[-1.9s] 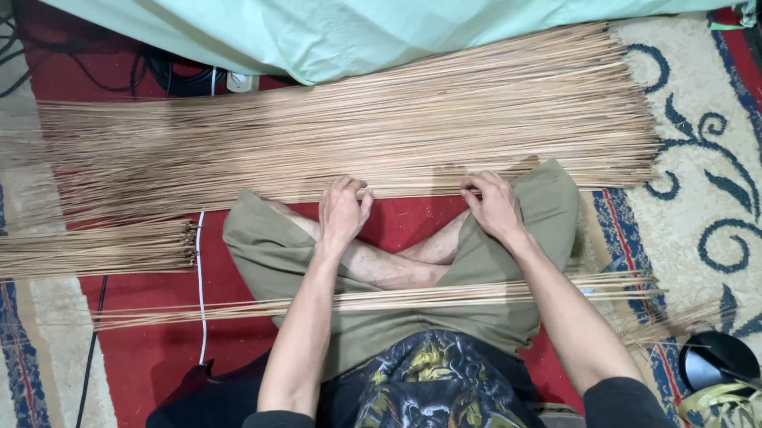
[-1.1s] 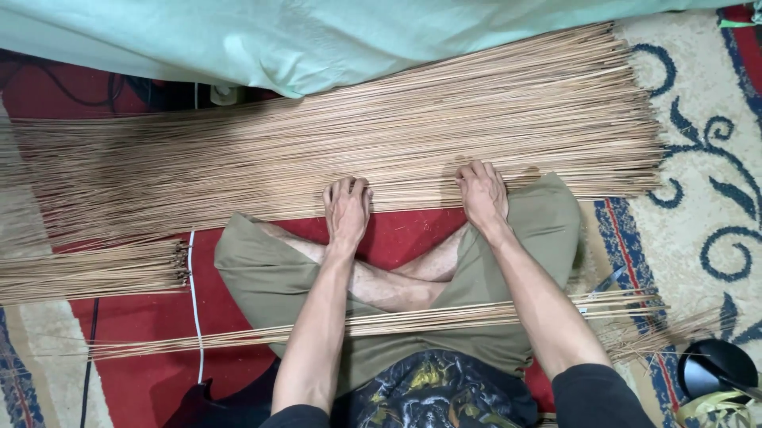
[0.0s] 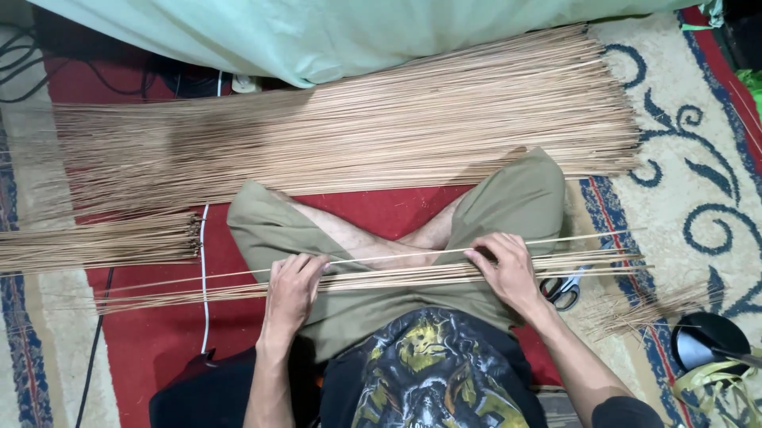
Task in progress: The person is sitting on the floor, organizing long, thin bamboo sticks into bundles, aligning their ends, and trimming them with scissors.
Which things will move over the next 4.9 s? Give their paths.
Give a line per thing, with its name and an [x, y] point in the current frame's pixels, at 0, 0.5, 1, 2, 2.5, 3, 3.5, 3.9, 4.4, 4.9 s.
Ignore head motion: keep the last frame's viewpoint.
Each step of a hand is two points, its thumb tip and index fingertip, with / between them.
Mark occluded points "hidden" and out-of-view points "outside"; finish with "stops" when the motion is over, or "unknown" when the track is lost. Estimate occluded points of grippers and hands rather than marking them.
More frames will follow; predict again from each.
small bundle of bamboo sticks: [387, 278] [386, 270] [386, 280] [386, 280] [386, 280] [386, 289] [388, 300] stops
left hand: [330, 268]/[333, 262] [326, 271]/[324, 270] [358, 228]/[355, 222] [369, 157]/[369, 156] [363, 205]/[365, 198] [351, 293]/[352, 290] [350, 283]/[351, 275] [387, 215]/[387, 188] [398, 199]/[398, 164] [400, 191]/[398, 162]
right hand: [465, 254]/[468, 249] [454, 262]/[458, 259] [468, 212]/[467, 203] [459, 149]/[462, 147] [493, 196]/[492, 190] [479, 285]/[478, 282] [473, 267]/[470, 261] [454, 189]/[454, 175] [437, 171]/[438, 171] [430, 214]/[430, 219]

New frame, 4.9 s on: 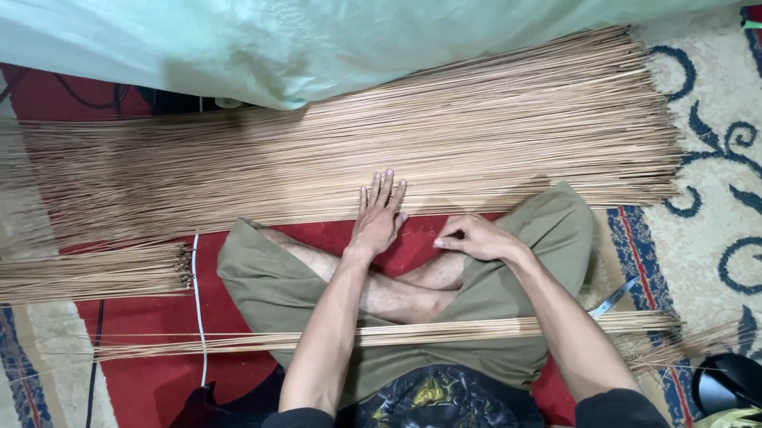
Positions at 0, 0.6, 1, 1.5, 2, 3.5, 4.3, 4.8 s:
thin bamboo stick: hidden hidden [405, 202] [399, 336] hidden hidden hidden hidden
left hand: [407, 215]/[404, 182] [401, 197]/[403, 184] [383, 211]/[392, 202] [360, 348]/[363, 344] [360, 367]/[350, 356] [393, 203]/[390, 189] [393, 208]/[388, 196] [380, 271]/[376, 263]
right hand: [440, 245]/[440, 249] [458, 188]/[460, 189] [475, 201]/[476, 193] [491, 330]/[485, 326] [455, 318]/[459, 308] [466, 180]/[468, 180] [468, 190]/[466, 187] [504, 257]/[508, 250]

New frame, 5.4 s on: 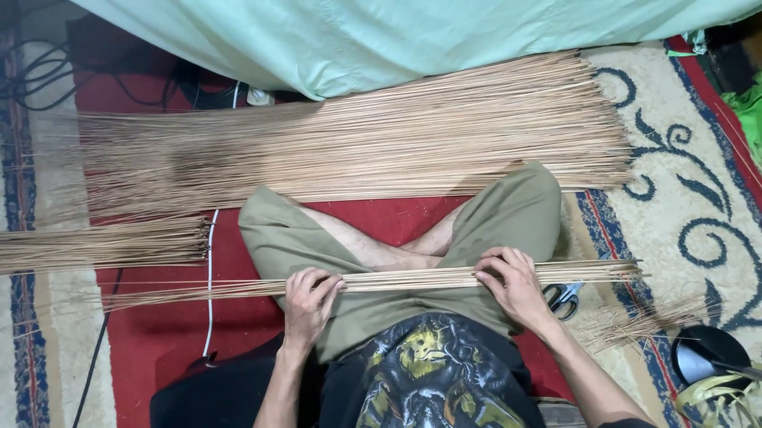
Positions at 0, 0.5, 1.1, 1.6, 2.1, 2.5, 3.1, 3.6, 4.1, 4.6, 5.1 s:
thin bamboo stick: hidden hidden hidden hidden hidden hidden hidden hidden [394, 170] [386, 228] [379, 294]
left hand: [343, 282]/[342, 278] [342, 278]/[341, 276] [371, 192]/[370, 185] [381, 168]/[380, 166] [380, 163]/[381, 154] [380, 159]/[381, 152] [374, 159]/[379, 157] [374, 165]/[380, 161] [370, 176]/[375, 174] [362, 233]/[367, 229] [343, 299]/[347, 296]
right hand: [474, 277]/[476, 271] [477, 276]/[477, 272] [468, 184]/[468, 180] [460, 161]/[461, 158] [459, 146]/[461, 147] [459, 148]/[462, 147] [459, 148]/[462, 148] [457, 154]/[460, 153] [464, 171]/[467, 168] [467, 225]/[470, 222] [455, 288]/[455, 284]

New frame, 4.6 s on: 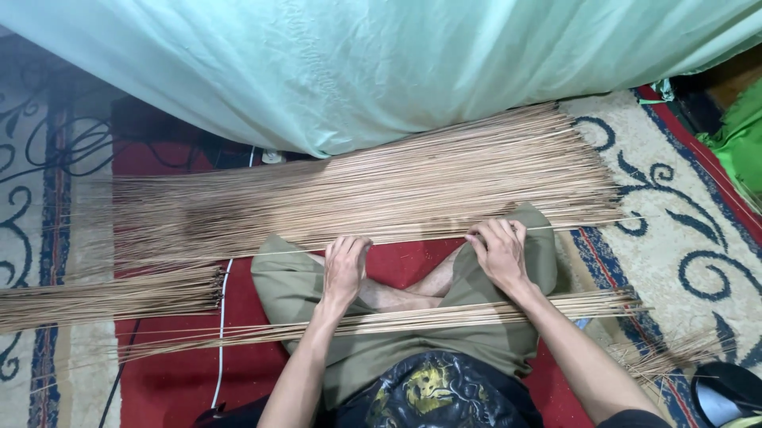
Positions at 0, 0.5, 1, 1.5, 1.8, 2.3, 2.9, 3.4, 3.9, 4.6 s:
thin bamboo stick: [391, 241] [384, 303] hidden hidden hidden hidden hidden hidden hidden hidden
thin bamboo stick: hidden hidden hidden hidden hidden hidden hidden hidden [399, 195] [383, 290]
left hand: [368, 246]/[373, 243] [350, 307]/[354, 304] [347, 331]/[348, 330] [351, 328]/[350, 326] [360, 308]/[356, 307] [384, 242]/[382, 242] [377, 205]/[379, 201] [377, 201]/[381, 197] [375, 199]/[379, 195] [354, 297]/[357, 293]
right hand: [466, 238]/[468, 235] [457, 296]/[457, 293] [450, 322]/[449, 321] [450, 321]/[449, 319] [448, 303]/[451, 297] [451, 249]/[451, 241] [451, 202]/[450, 195] [451, 192]/[449, 192] [463, 193]/[463, 191] [469, 281]/[468, 277]

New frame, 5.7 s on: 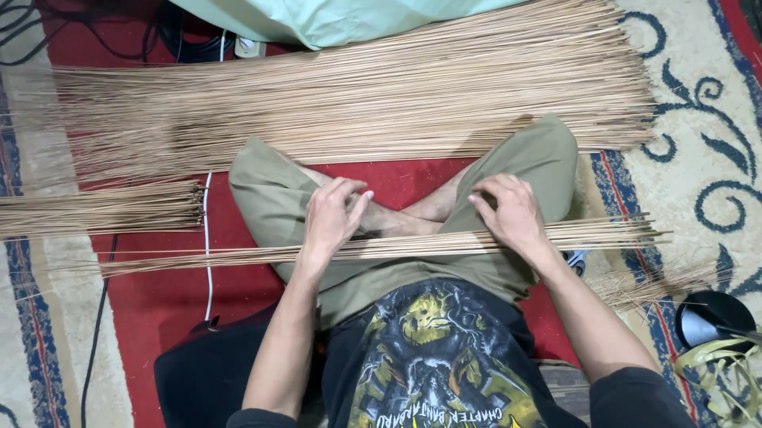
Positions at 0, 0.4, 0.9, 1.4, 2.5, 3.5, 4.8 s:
left hand: [369, 196]/[367, 190] [380, 144]/[379, 139] [381, 124]/[379, 113] [377, 137]/[374, 123] [376, 133]/[377, 129] [360, 242]/[356, 239] [371, 139]/[370, 130]
right hand: [473, 199]/[471, 193] [469, 135]/[467, 131] [472, 107]/[469, 98] [468, 116]/[469, 117] [485, 124]/[488, 121] [480, 238]/[479, 237] [467, 133]/[465, 126]

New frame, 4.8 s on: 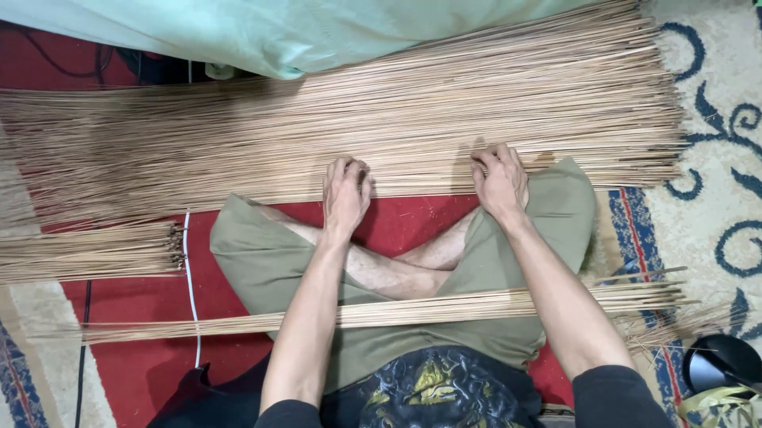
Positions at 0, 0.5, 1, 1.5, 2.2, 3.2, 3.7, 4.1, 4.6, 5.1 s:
thin bamboo stick: hidden hidden hidden [407, 175] [400, 339] hidden hidden hidden hidden hidden
thin bamboo stick: hidden hidden hidden hidden hidden hidden hidden hidden [413, 189] [408, 284]
left hand: [369, 179]/[367, 170] [369, 177]/[366, 163] [368, 173]/[367, 168] [367, 188]/[370, 184] [345, 351]/[346, 348] [369, 264]/[367, 256] [374, 210]/[370, 189] [377, 201]/[373, 182] [376, 193]/[375, 192] [360, 296]/[360, 288]
right hand: [475, 168]/[473, 160] [475, 157]/[474, 156] [472, 158]/[471, 157] [487, 169]/[487, 166] [474, 328]/[477, 322] [469, 245]/[469, 237] [459, 191]/[457, 187] [487, 175]/[480, 175] [470, 185]/[472, 181] [486, 280]/[484, 271]

